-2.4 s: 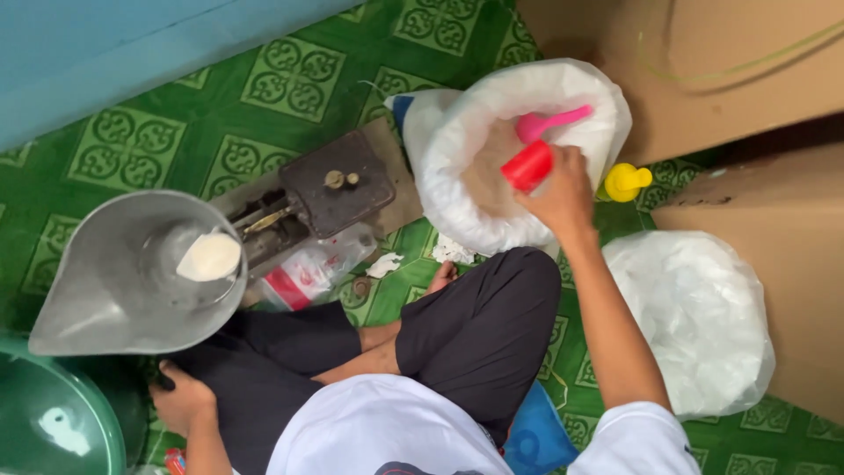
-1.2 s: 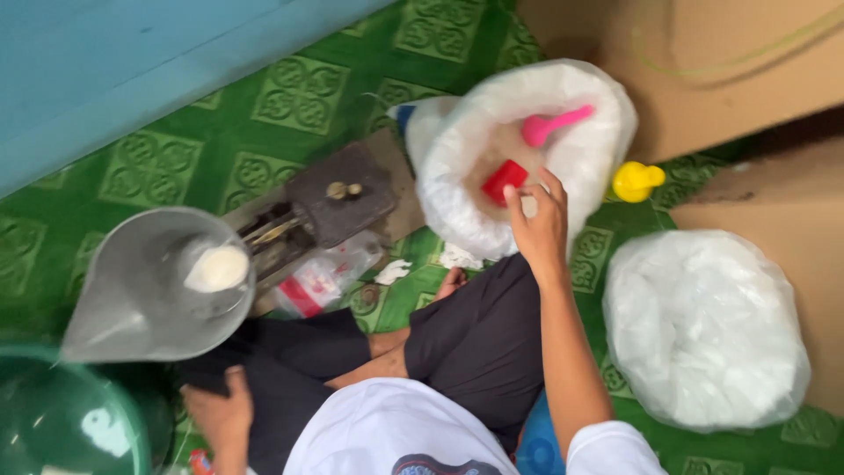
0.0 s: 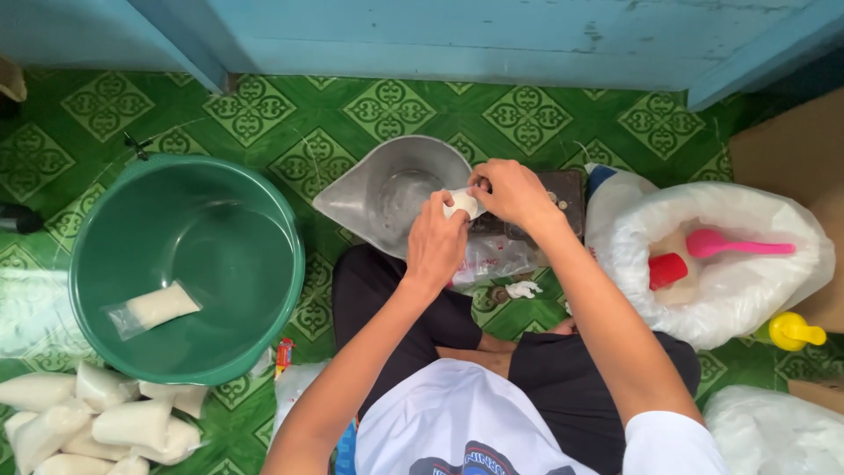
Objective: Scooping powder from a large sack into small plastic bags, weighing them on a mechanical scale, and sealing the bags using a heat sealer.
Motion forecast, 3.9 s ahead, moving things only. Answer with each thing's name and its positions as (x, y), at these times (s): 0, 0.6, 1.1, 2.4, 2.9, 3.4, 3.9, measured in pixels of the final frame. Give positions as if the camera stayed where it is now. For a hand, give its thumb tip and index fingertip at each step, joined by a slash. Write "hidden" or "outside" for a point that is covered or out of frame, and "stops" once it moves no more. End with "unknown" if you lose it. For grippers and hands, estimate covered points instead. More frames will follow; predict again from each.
small clear bag of powder: (462, 203) (456, 198) (445, 197) (400, 291) (353, 323) (349, 314) (315, 358)
left hand: (460, 225)/(459, 226) (449, 227)/(447, 228) (418, 217)/(406, 223) (409, 360)/(382, 320) (340, 403)/(312, 372) (339, 391)/(297, 341) (299, 442)/(264, 404)
right hand: (472, 191)/(473, 188) (469, 186)/(470, 185) (474, 196)/(475, 203) (386, 317)/(359, 284) (209, 450)/(228, 423) outside/(154, 415) (246, 445)/(235, 444)

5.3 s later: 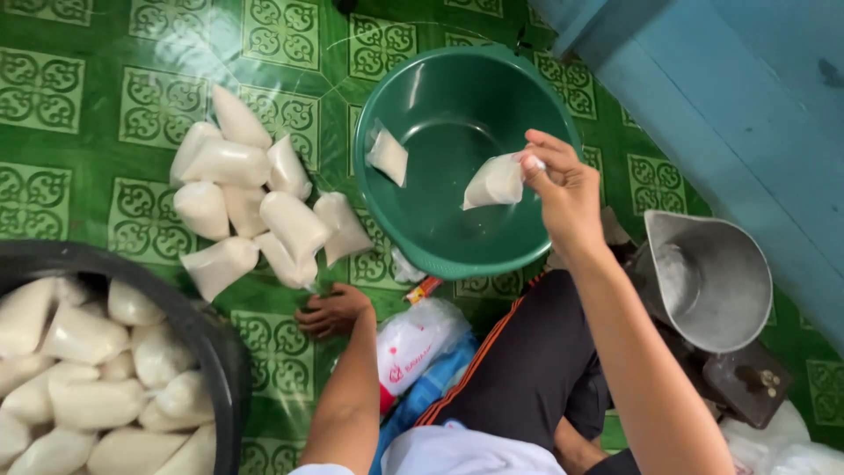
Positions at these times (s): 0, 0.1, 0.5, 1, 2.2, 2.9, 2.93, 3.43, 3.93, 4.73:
small clear bag of powder: (497, 182) (484, 164) (441, 132) (418, 125) (418, 118) stops
left hand: (335, 293)/(319, 299) (334, 293)/(317, 298) (335, 285)/(324, 296) (333, 287)/(324, 300) (329, 289)/(325, 301) (336, 281)/(324, 294) (336, 281)/(322, 295) (323, 277)/(315, 296) (378, 298)/(358, 298) (609, 359)/(607, 355)
right hand: (522, 161)/(515, 156) (504, 144)/(500, 140) (459, 117)/(453, 116) (423, 103)/(422, 109) (437, 101)/(444, 103) (479, 167)/(479, 154) (487, 177)/(484, 165) (645, 355)/(632, 344) (680, 442)/(670, 432) (611, 360)/(622, 346)

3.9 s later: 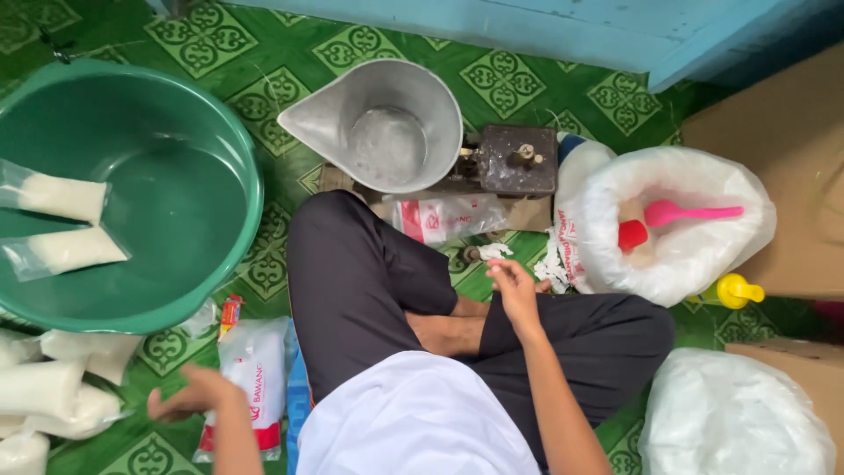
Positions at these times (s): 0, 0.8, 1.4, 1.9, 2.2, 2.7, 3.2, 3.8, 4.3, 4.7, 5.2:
small clear plastic bag: hidden hidden hidden (449, 222) (459, 229) (460, 261) (475, 249) (484, 229) (528, 233) (579, 225) (618, 201)
left hand: (186, 374)/(155, 395) (407, 247)/(407, 244) (408, 245)/(406, 243) (409, 242)/(408, 239) (424, 245)/(409, 225) (446, 244)/(448, 230) (450, 236)/(450, 228) (496, 249)/(490, 237) (523, 239)/(524, 233) (568, 239)/(583, 230) (616, 220)/(627, 211)
right hand: (493, 265)/(486, 262) (430, 237)/(430, 219) (432, 240)/(432, 237) (457, 235)/(453, 230) (473, 239)/(468, 237) (496, 269)/(490, 267) (514, 255)/(516, 244) (495, 241)/(492, 238) (549, 244)/(542, 250) (601, 243)/(598, 248) (664, 216)/(668, 210)

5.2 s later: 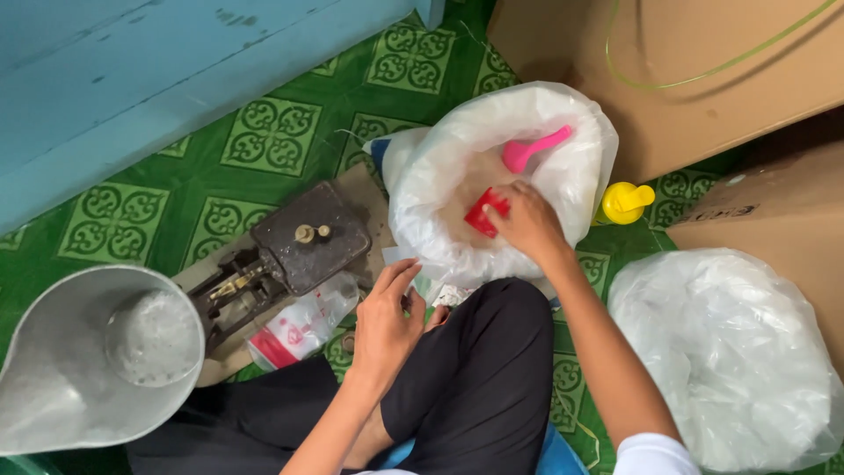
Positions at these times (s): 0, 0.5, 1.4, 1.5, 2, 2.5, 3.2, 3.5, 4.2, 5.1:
red plastic cup: (487, 212) (480, 214) (486, 188) (485, 191) (524, 179) (520, 189) (517, 183) (516, 179) (503, 176) (499, 187)
small clear plastic bag: (402, 267) (409, 244) (430, 218) (434, 215) (461, 207) (480, 204) (488, 199) (489, 200) hidden (460, 205)
left hand: (410, 292)/(420, 268) (428, 269)/(423, 245) (435, 233)/(430, 206) (437, 228)/(431, 203) (464, 225)/(453, 190) (480, 222)/(472, 184) (493, 221)/(479, 183) (496, 218)/(483, 182) (497, 214)/(489, 185) (463, 228)/(458, 187)
right hand: (486, 213)/(490, 199) (476, 232)/(496, 190) (468, 189)/(498, 160) (481, 187)/(503, 159) (532, 178)/(547, 151) (520, 187)/(543, 148) (498, 184)/(541, 145) (491, 184)/(544, 142) (476, 192)/(533, 132) (495, 210)/(515, 164)

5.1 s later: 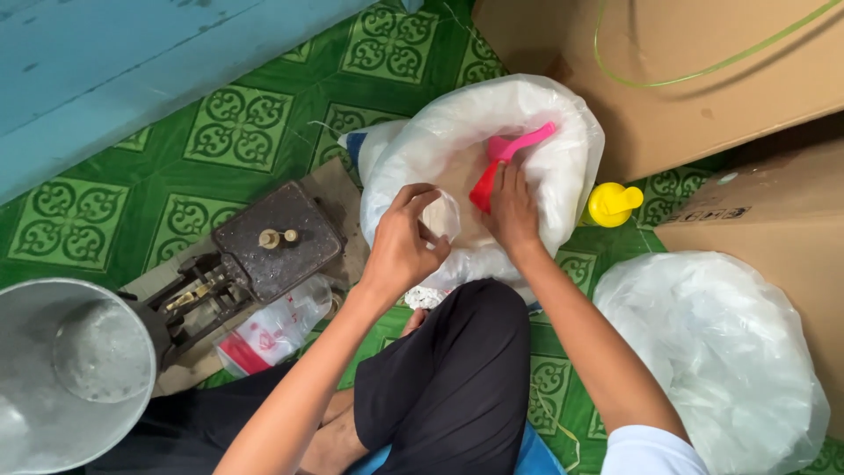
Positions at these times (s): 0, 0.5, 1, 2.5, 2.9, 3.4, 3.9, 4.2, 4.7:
red plastic cup: (487, 187) (477, 207) (491, 202) (500, 188) (488, 185) (507, 173) (476, 213) (478, 220) (478, 220)
small clear plastic bag: (440, 216) (434, 210) (439, 209) (472, 206) (469, 203) (465, 200) (450, 208) (453, 206) (462, 200)
left hand: (443, 243)/(438, 197) (437, 236)/(432, 191) (444, 232)/(439, 188) (481, 229)/(475, 186) (480, 225)/(477, 186) (467, 225)/(464, 188) (451, 230)/(455, 189) (453, 227)/(457, 189) (456, 216)/(460, 189)
right hand: (481, 214)/(503, 166) (460, 226)/(479, 190) (492, 200)/(506, 176) (472, 198)/(526, 156) (459, 197)/(513, 151) (482, 176)/(544, 144) (474, 238)/(488, 184) (486, 201)/(487, 189) (479, 189)/(481, 190)

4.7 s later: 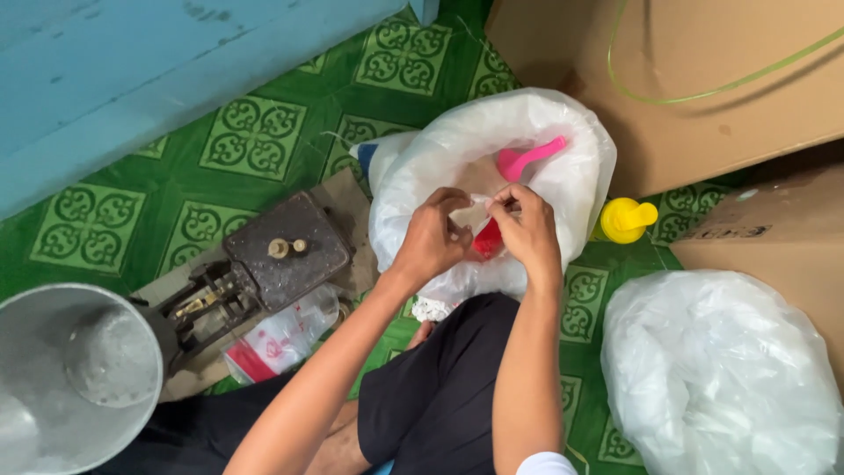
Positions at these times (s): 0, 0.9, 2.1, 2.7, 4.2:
small clear plastic bag: (473, 215) (507, 191) (504, 186) (502, 187) (487, 190)
left hand: (466, 231)/(471, 204) (462, 218)/(458, 219) (477, 225)/(472, 227) (479, 221)/(465, 221) (470, 192)/(467, 170)
right hand: (490, 204)/(492, 205) (532, 184)/(537, 190) (526, 182)/(532, 188) (524, 181)/(530, 188) (505, 187)/(510, 194)

